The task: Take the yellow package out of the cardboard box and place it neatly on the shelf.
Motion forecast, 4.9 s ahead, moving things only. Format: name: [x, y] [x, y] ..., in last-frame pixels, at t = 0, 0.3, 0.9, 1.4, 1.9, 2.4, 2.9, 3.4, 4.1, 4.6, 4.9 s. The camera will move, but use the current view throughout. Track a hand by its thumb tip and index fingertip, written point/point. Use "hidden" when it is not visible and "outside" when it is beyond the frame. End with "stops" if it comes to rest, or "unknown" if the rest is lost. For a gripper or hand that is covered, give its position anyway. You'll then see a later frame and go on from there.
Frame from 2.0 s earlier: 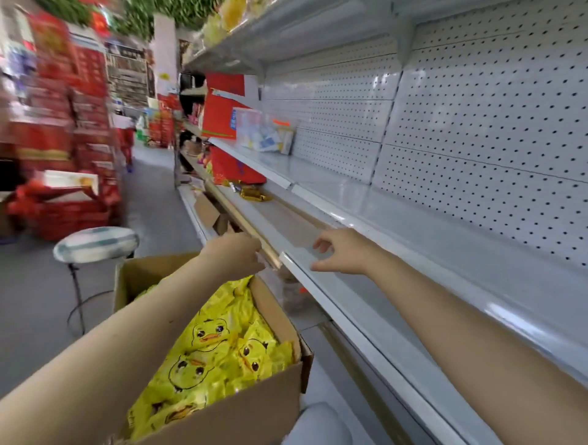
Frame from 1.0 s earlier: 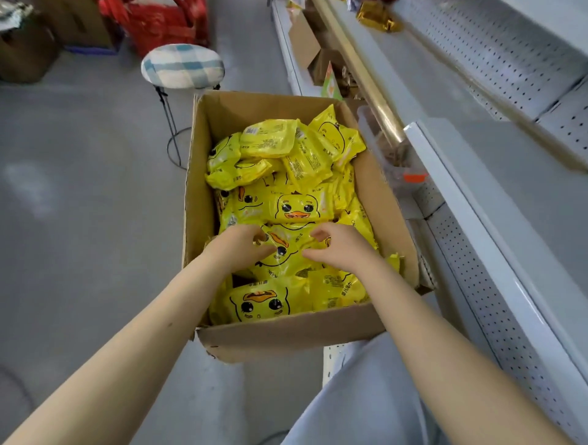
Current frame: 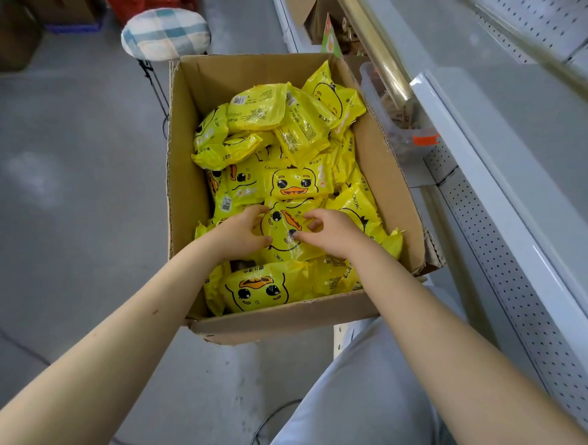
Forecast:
yellow duck wipes pack: [283, 229] [301, 224] [295, 212] [307, 214] [308, 231] [310, 214] [339, 197] [338, 209] [336, 216] [448, 171] outside
yellow duck wipes pack: hidden hidden hidden hidden hidden [285, 245] [272, 242] [263, 267] [261, 262] [280, 186] [386, 109]
left hand: [272, 238]/[269, 205] [277, 222]/[280, 189] [278, 216]/[275, 215] [291, 218]/[304, 214] [299, 241]/[298, 229] [292, 257]/[291, 212] [264, 210]/[274, 196] [257, 238]/[283, 200] [278, 246]/[275, 222] [299, 167]/[284, 145] [429, 82]/[400, 59]
right hand: [291, 232]/[301, 212] [297, 231]/[316, 233] [297, 218]/[317, 188] [298, 221]/[300, 167] [323, 237]/[320, 212] [329, 214]/[340, 201] [351, 194]/[368, 187] [345, 201]/[359, 195] [341, 195]/[358, 194] [423, 137]/[436, 109] outside

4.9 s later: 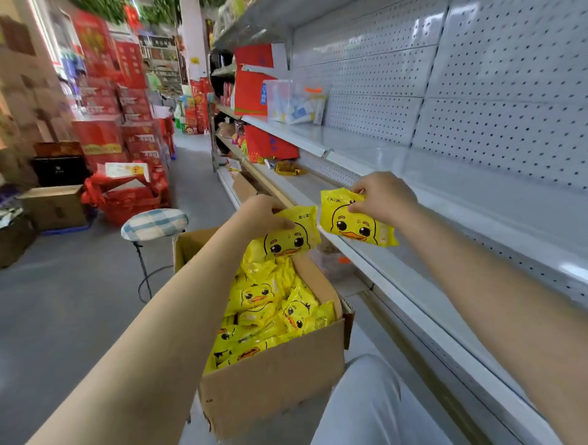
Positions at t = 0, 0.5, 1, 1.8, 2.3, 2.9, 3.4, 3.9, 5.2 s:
yellow duck wipes pack: [356, 220] [546, 181] outside outside outside outside outside outside hidden
yellow duck wipes pack: [285, 234] [407, 182] outside outside outside outside outside outside outside
left hand: [294, 223]/[285, 218] [420, 165]/[408, 159] outside outside outside outside outside outside outside
right hand: [346, 207]/[347, 193] [505, 168]/[509, 146] outside outside outside outside outside outside outside

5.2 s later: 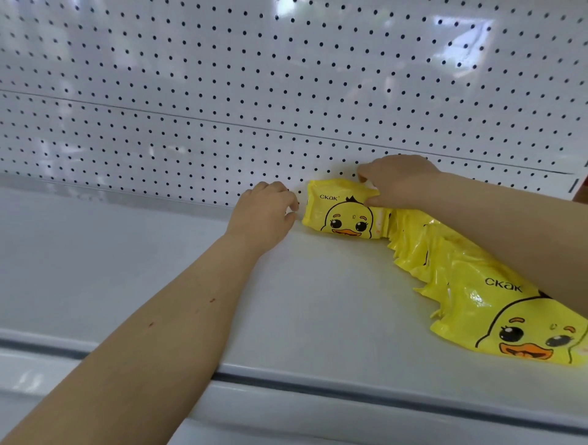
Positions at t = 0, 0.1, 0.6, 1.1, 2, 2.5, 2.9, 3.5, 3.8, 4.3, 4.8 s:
yellow duck wipes pack: [346, 211] [347, 211] [366, 239] stops
left hand: [293, 207]/[294, 203] [284, 203]/[285, 201] [205, 218]/[200, 194] outside unknown
right hand: [362, 199]/[364, 180] [353, 202]/[354, 178] [282, 223]/[281, 190] outside unknown

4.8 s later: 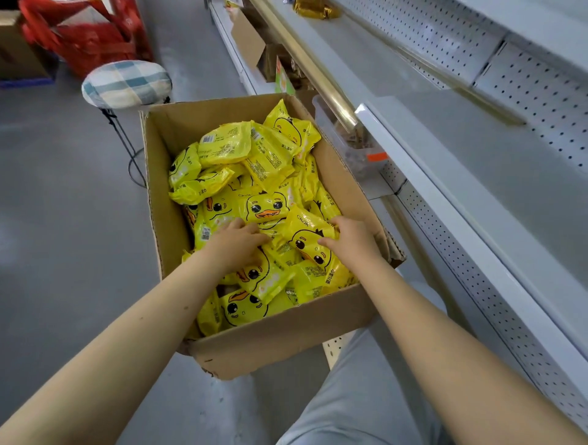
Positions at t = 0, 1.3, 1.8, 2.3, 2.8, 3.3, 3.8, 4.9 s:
yellow duck wipes pack: [312, 240] [445, 150] outside hidden hidden hidden hidden hidden
yellow duck wipes pack: [262, 271] [333, 178] outside hidden hidden outside hidden hidden
left hand: [262, 261]/[273, 234] [334, 157]/[309, 143] outside unknown
right hand: [316, 238]/[328, 216] [456, 145]/[477, 106] outside unknown

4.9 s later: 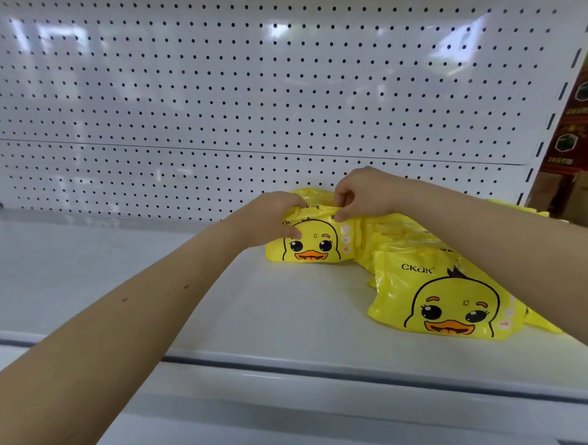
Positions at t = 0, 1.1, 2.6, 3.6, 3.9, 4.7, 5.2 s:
left hand: [303, 233]/[306, 202] [267, 214]/[257, 182] unknown
right hand: [331, 218]/[335, 209] [316, 217]/[317, 197] outside outside outside outside outside

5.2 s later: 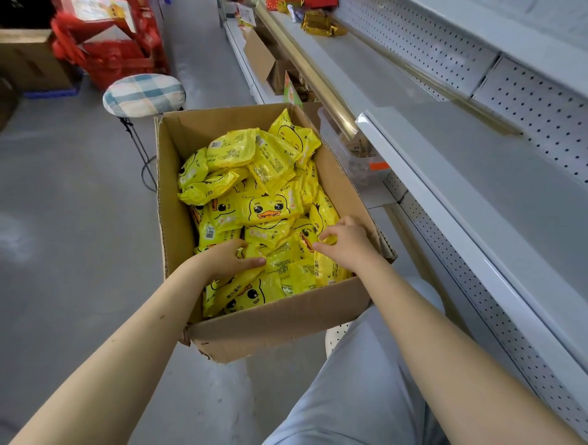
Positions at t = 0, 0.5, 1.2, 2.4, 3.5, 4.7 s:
yellow duck wipes pack: [328, 259] [323, 254] [332, 238] [323, 242] [446, 137] hidden
yellow duck wipes pack: [230, 284] [244, 277] [261, 246] [259, 275] [326, 177] hidden
left hand: [266, 261]/[246, 243] [267, 254]/[255, 239] [254, 222]/[230, 215] [253, 257]/[246, 245] [326, 131]/[321, 137] unknown
right hand: [311, 243]/[319, 237] [313, 232]/[332, 234] [332, 229]/[336, 201] [321, 247]/[337, 209] [450, 126]/[446, 109] unknown

